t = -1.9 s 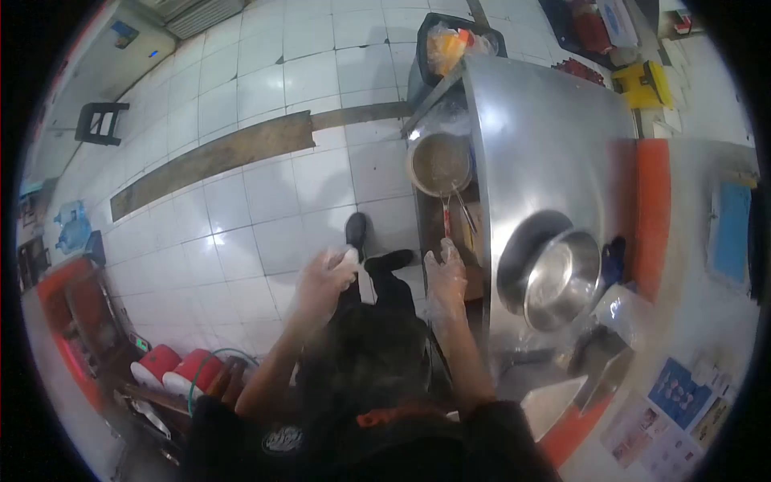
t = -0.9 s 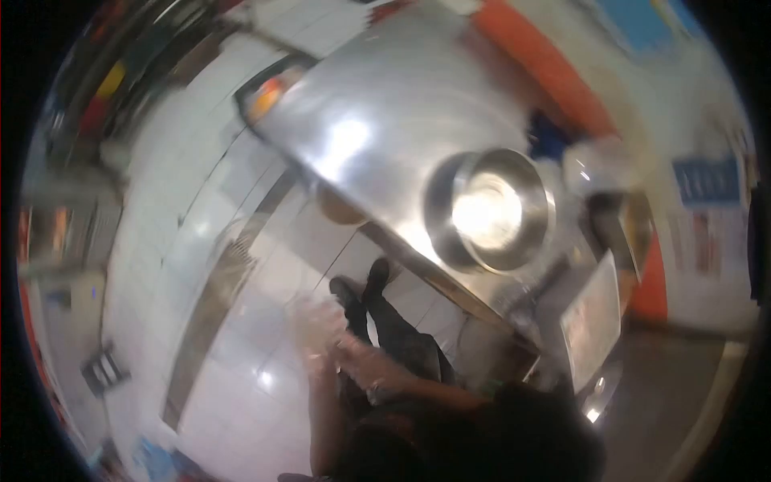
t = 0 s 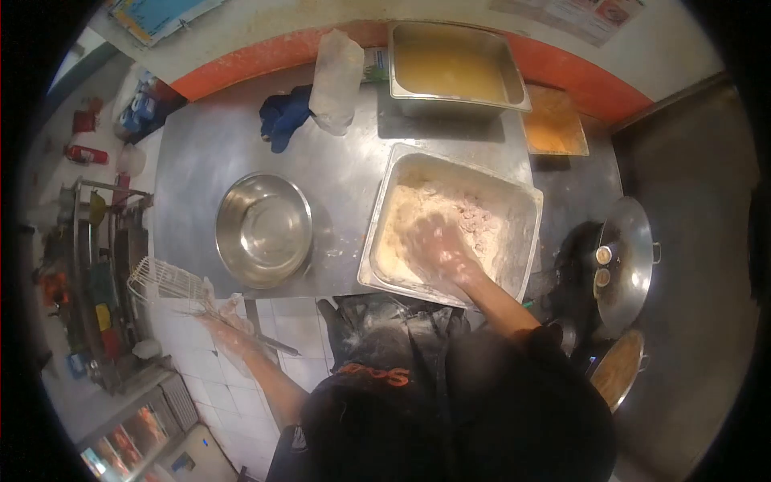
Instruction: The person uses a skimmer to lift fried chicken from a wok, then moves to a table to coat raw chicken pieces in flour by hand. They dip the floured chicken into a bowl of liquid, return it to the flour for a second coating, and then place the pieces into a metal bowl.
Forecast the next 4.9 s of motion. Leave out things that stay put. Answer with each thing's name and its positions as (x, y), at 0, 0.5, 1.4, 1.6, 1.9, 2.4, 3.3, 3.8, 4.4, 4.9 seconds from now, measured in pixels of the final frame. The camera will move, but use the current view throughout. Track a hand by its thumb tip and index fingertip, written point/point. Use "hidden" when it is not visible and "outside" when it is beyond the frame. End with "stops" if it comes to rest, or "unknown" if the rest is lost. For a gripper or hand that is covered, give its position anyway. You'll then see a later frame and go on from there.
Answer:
wire skimmer: (187, 293) (192, 245) (433, 238) (438, 237) (434, 241) (422, 236) (234, 229) (315, 197) (417, 231) (429, 240)
floured chicken pieces: (467, 223) (456, 228) (501, 262) (449, 236) (450, 249) (437, 232) (268, 240) stops
left hand: (196, 307)/(204, 290) (208, 270)/(212, 270) (417, 227)/(405, 222) (424, 228)/(410, 235) (422, 231)/(404, 236) (381, 239)/(389, 239) (235, 250)/(201, 227) (300, 230)/(270, 196) (388, 235)/(381, 210) (404, 236)/(400, 228)
right hand: (413, 254)/(413, 227) (443, 262)/(453, 235) (524, 238)/(531, 213) (514, 234)/(522, 209) (540, 245)/(544, 222) (539, 240)/(540, 218) (422, 258)/(427, 236) (424, 265)/(425, 249) (485, 285)/(485, 258) (517, 266)/(532, 232)

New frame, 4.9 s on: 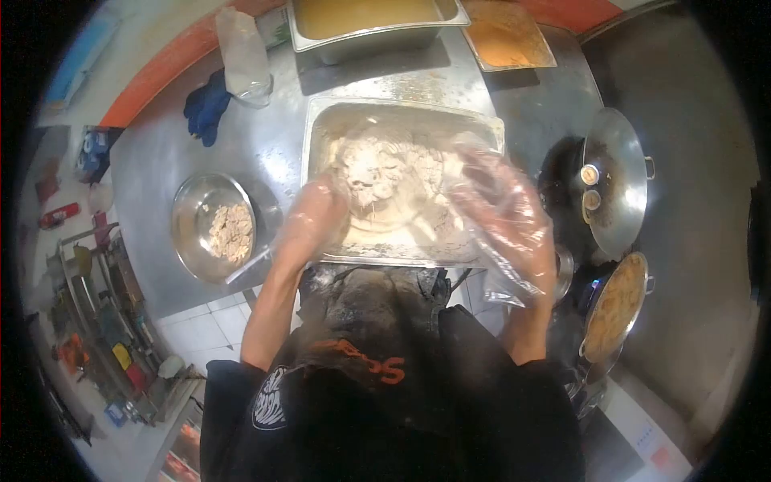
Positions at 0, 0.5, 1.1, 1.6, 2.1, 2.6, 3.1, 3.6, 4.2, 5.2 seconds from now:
wire skimmer: (376, 193) (381, 199) (193, 246) (174, 250) (262, 171) (357, 180) (360, 173) (377, 184) (392, 197) (186, 251)
floured chicken pieces: (230, 231) (230, 231) (211, 226) (222, 226) stops
left hand: (337, 200)/(335, 190) (349, 198)/(346, 199) (196, 280)/(175, 264) (181, 276)/(147, 265) (242, 224)/(218, 203) (322, 204)/(309, 150) (328, 200)/(314, 161) (357, 184)/(344, 188) (352, 199)/(350, 204) (193, 280)/(191, 279)
right hand: (464, 216)/(480, 169) (480, 187)/(491, 145) (444, 170)/(456, 138) (394, 161)/(404, 138) (391, 162)/(391, 154) (396, 202)/(407, 175) (417, 233)/(428, 207) (429, 189)/(450, 137) (479, 187)/(492, 148) (433, 175)/(446, 140)

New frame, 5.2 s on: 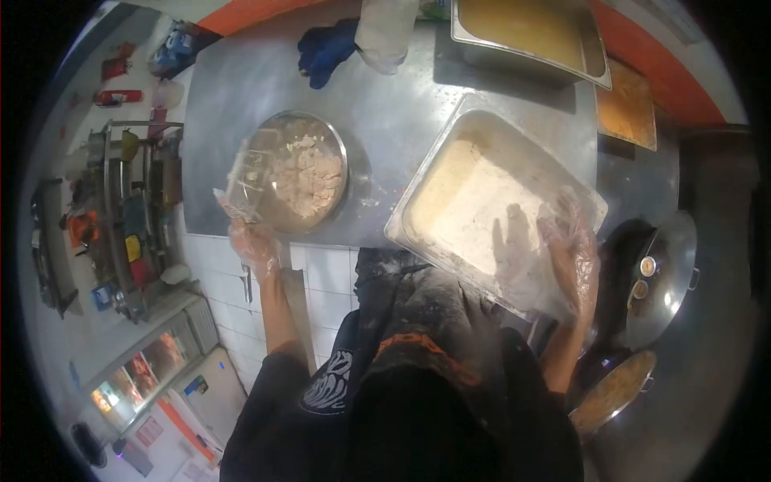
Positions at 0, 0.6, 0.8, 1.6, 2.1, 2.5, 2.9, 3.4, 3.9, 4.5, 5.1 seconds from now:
wire skimmer: (255, 183) (355, 124) (471, 173) (499, 196) (479, 207) (485, 225) (486, 224) (492, 219) (271, 179) (251, 167) (362, 131)
left hand: (253, 215)/(250, 213) (350, 198)/(338, 174) (420, 211)/(425, 183) (460, 222)/(472, 197) (449, 201)/(443, 192) (452, 209)/(450, 212) (464, 207)/(446, 211) (466, 219)/(444, 231) (271, 218)/(271, 217) (272, 213)/(266, 206) (348, 188)/(345, 195)
right hand: (545, 221)/(564, 193) (479, 221)/(486, 213) (467, 229)/(471, 220) (490, 267)/(503, 244) (513, 238)/(523, 208) (571, 229)/(584, 199) (580, 235)/(591, 208) (585, 237)/(594, 211) (550, 222)/(564, 189) (470, 246)/(500, 222) (522, 218)/(533, 195)

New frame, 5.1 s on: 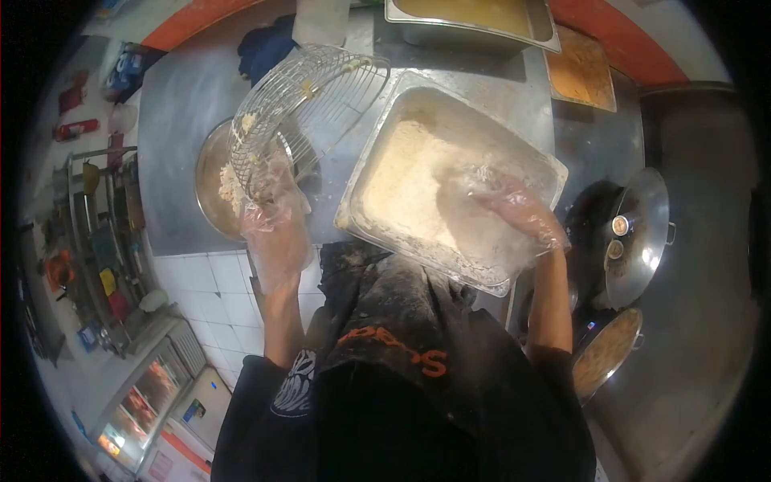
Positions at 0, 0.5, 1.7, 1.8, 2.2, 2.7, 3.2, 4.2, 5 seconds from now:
wire skimmer: (295, 127) (319, 128) (372, 124) (372, 124) (401, 148) (418, 169) (435, 159) (427, 150) (421, 150)
left hand: (286, 185)/(286, 193) (312, 200)/(303, 199) (338, 156)/(333, 149) (338, 154)/(330, 149) (364, 166)/(357, 170) (379, 184)/(367, 184) (406, 164)/(392, 174) (393, 163)/(379, 176) (381, 163)/(364, 182)
right hand: (475, 191)/(486, 167) (412, 228)/(424, 204) (414, 142)/(416, 132) (404, 156)/(403, 145) (422, 231)/(436, 215) (498, 212)/(494, 194) (458, 219)/(468, 206) (499, 210)/(511, 200) (457, 204)/(475, 190)

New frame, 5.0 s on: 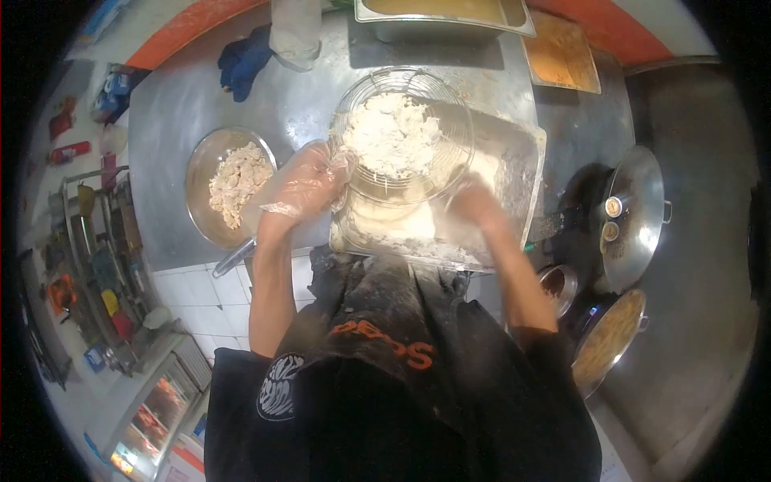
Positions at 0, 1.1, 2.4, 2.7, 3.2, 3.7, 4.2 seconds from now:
wire skimmer: (394, 142) (396, 150) (417, 196) (217, 184) (193, 201) (151, 210) (149, 210)
round steel bowl: (231, 188) (231, 188) (231, 188) (231, 188) (231, 188) (222, 187) (256, 151)
floured chicken pieces: (240, 183) (240, 183) (240, 183) (240, 183) (240, 183) (226, 191) (259, 155)
left hand: (354, 158)/(341, 179) (364, 160)/(346, 189) (385, 204)/(373, 209) (233, 232)/(241, 236) (204, 241)/(201, 240) (174, 229)/(179, 223) (172, 231)/(181, 227)
right hand: (440, 195)/(458, 180) (465, 200)/(469, 177) (520, 176)/(523, 153) (489, 169)/(493, 143) (426, 151)/(421, 118) (240, 151)/(253, 122) (273, 102)/(293, 91)

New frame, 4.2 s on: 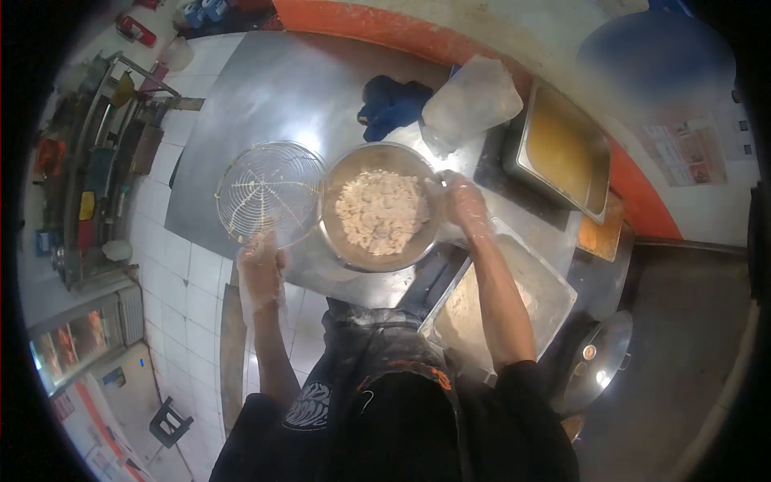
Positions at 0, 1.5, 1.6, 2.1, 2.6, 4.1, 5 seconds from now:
wire skimmer: (270, 199) (336, 139) stops
round steel bowl: (381, 207) (453, 193) (453, 193) (443, 191) (436, 192) stops
floured chicken pieces: (381, 212) (454, 199) (454, 199) (444, 197) (437, 196) stops
left hand: (271, 232)/(277, 231) (359, 162)/(329, 151) (382, 176)/(352, 163) (393, 192)/(367, 181) (382, 197)/(367, 187) (385, 188)/(374, 180) (385, 187)/(370, 176)
right hand: (429, 183)/(440, 181) (509, 301)/(504, 298) (541, 290)/(539, 283) (599, 184)/(608, 190) (603, 173)/(602, 184) (613, 177)/(613, 186) (612, 181)/(615, 189)

